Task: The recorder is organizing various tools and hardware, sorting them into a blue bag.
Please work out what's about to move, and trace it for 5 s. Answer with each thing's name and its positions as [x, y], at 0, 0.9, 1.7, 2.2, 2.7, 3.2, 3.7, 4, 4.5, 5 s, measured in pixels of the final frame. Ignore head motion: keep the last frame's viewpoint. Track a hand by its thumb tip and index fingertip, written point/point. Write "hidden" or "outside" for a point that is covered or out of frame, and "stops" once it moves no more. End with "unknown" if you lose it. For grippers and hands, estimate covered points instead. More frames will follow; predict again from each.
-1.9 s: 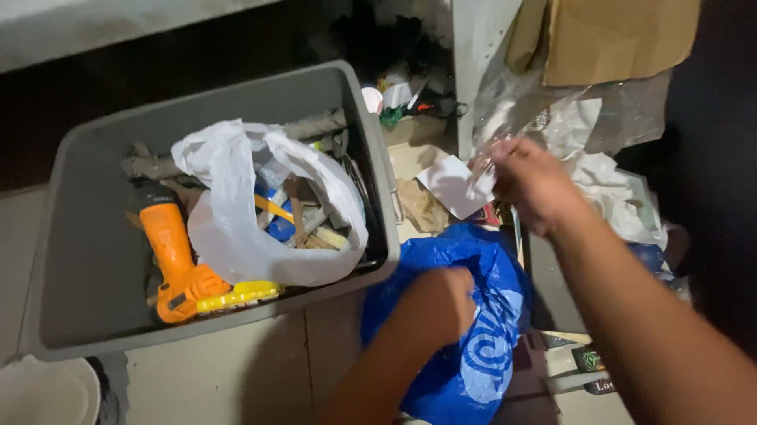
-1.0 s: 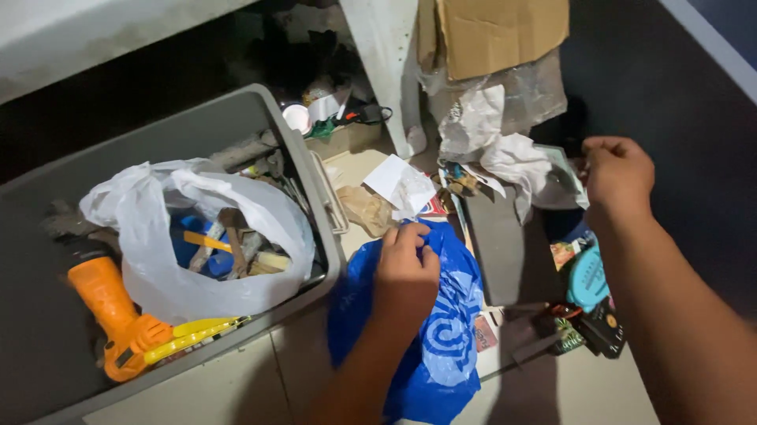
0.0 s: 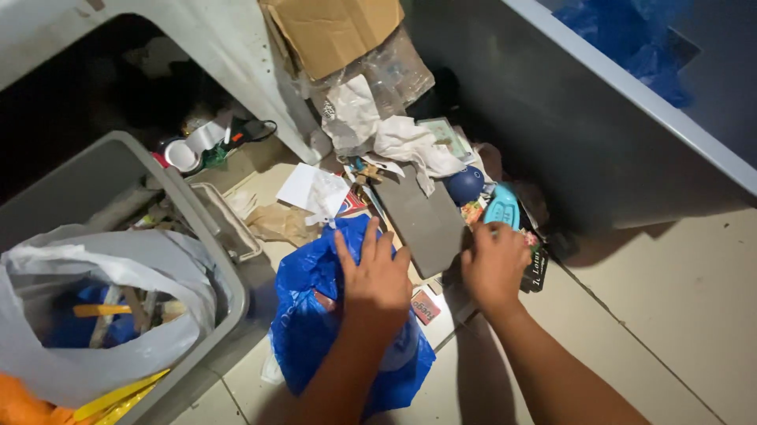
left hand: [406, 275]/[407, 252] [417, 260]/[415, 255] [317, 248]/[311, 225] [235, 240]/[236, 232] [245, 243]/[234, 229] [250, 248]/[230, 225] [244, 233]/[232, 223] [248, 233]/[235, 223] [232, 225]/[230, 209] [236, 224]/[237, 216]
right hand: [466, 253]/[468, 230] [494, 190]/[500, 159] [390, 178]/[377, 165] [269, 202]/[256, 195] [248, 191]/[243, 178] [306, 214]/[302, 203] [241, 176]/[242, 171] [108, 123]/[110, 114] [136, 130]/[147, 127] [309, 184]/[302, 179]

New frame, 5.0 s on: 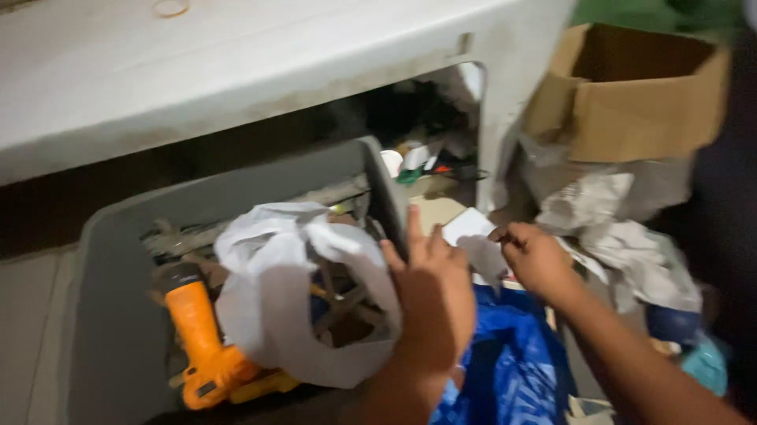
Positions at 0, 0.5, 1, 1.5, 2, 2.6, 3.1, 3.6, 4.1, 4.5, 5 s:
red cloth: hidden hidden [379, 183] [379, 183] [379, 183] [379, 183] [379, 183] [379, 183] [379, 183] [399, 159] [461, 148]
left hand: [466, 267]/[461, 257] [464, 274]/[454, 258] outside outside [500, 266]/[497, 218] [449, 262]/[444, 253] [412, 276]/[410, 268] [399, 271]/[396, 268] [397, 267]/[393, 256] [394, 271]/[392, 265] [392, 274]/[388, 261]
right hand: [507, 246]/[500, 237] outside outside outside outside [506, 297]/[490, 260] [471, 255]/[469, 233] [449, 213]/[447, 195] [391, 221]/[389, 191] [413, 160]/[412, 145] [469, 127]/[479, 127]

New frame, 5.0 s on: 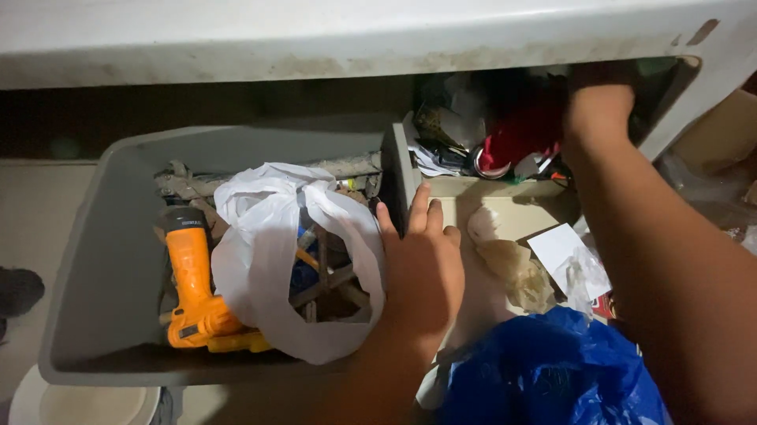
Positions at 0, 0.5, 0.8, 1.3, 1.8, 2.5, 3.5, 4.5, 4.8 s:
white paper with cartoon animals: hidden hidden hidden hidden [485, 111] [693, 331] outside outside outside
left hand: [449, 255]/[446, 239] [454, 256]/[449, 231] [458, 253]/[451, 245] [463, 252]/[453, 239] [460, 243]/[456, 222] [706, 406]/[664, 311] [612, 390]/[591, 378] outside outside
right hand: [567, 107]/[580, 110] [488, 152]/[485, 116] [471, 105]/[478, 96] [478, 92]/[486, 91] [528, 112]/[531, 115] [754, 295]/[750, 318] outside outside outside

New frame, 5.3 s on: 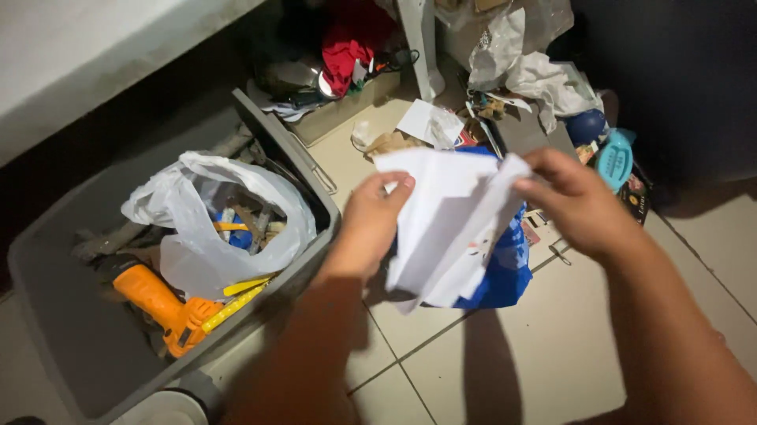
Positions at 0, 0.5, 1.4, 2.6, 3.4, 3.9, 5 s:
blue plastic bag: [503, 266] [503, 266] [503, 266] [503, 266] [503, 266] [503, 266] [486, 207]
white paper with cartoon animals: [479, 236] [598, 237] [592, 242] [522, 361] [479, 326] [470, 332] [435, 313]
plain white paper sheet: [428, 213] [379, 97] [523, 276] hidden hidden hidden hidden
left hand: [407, 177]/[413, 181] [368, 130]/[351, 89] [603, 222]/[591, 175] [452, 322]/[455, 310] [426, 313]/[431, 300] [419, 308]/[421, 290] [407, 270]/[423, 252]
right hand: [518, 189]/[517, 181] [679, 175]/[686, 166] [635, 185]/[650, 177] [580, 327]/[576, 315] [460, 356]/[467, 303] [491, 382]/[486, 323] [483, 265]/[476, 250]

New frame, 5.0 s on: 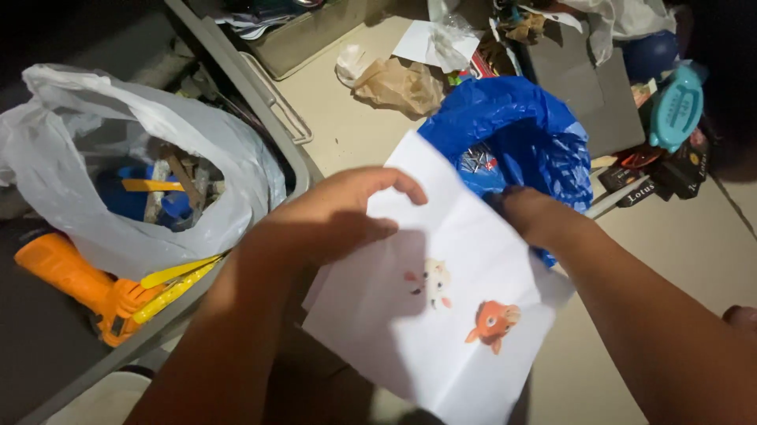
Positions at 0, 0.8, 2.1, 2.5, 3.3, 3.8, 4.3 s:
blue plastic bag: [511, 148] [499, 148] [493, 150] [502, 164] [478, 177] stops
white paper with cartoon animals: [438, 289] [403, 276] [403, 276] [403, 276] [362, 305] [376, 299] [377, 294]
handful of metal nails: hidden hidden hidden hidden [449, 239] [359, 296] [356, 280]
left hand: [402, 234]/[425, 209] [436, 158]/[434, 127] [422, 155]/[412, 112] [411, 148]/[409, 109] [354, 252]/[358, 219] [356, 239]/[356, 237] [356, 233]/[360, 230]
right hand: [497, 221]/[490, 203] [487, 119]/[492, 118] [450, 138]/[460, 110] [473, 136]/[477, 127] [452, 225]/[450, 205] [365, 308]/[366, 292] [374, 298]/[365, 278]

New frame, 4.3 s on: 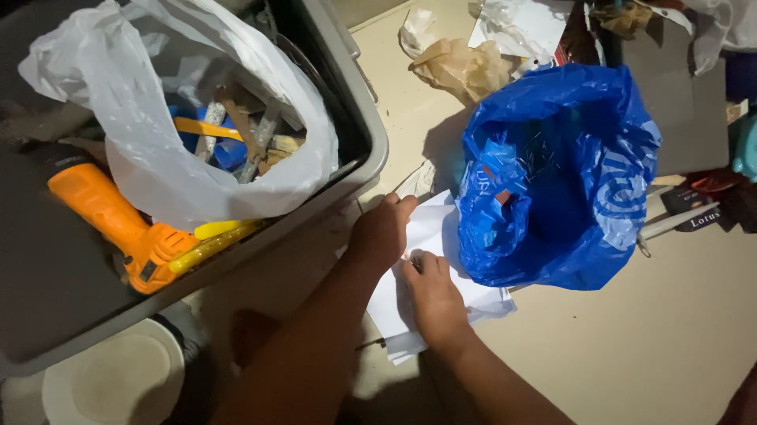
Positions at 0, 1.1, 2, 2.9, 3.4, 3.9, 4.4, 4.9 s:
blue plastic bag: [556, 177] [586, 160] [583, 163] [577, 156] [566, 156] [575, 159] [575, 161] [570, 164]
white paper with cartoon animals: [428, 281] [430, 254] stops
handful of metal nails: [412, 262] hidden hidden [446, 263] stops
small bunch of metal nails: hidden hidden hidden [526, 230] [438, 272] hidden hidden hidden
left hand: [405, 215]/[408, 212] [494, 176]/[502, 131] [496, 184]/[507, 131] [493, 177]/[494, 117] [491, 185]/[492, 123] [493, 180]/[498, 123] [491, 179]/[496, 121] [500, 175]/[496, 122]
right hand: [413, 285]/[405, 262] [562, 152]/[574, 135] [532, 165]/[553, 148] [521, 227]/[518, 230] [456, 270]/[438, 248] [535, 138]/[546, 132] [519, 137]/[525, 118] [516, 147]/[520, 130]

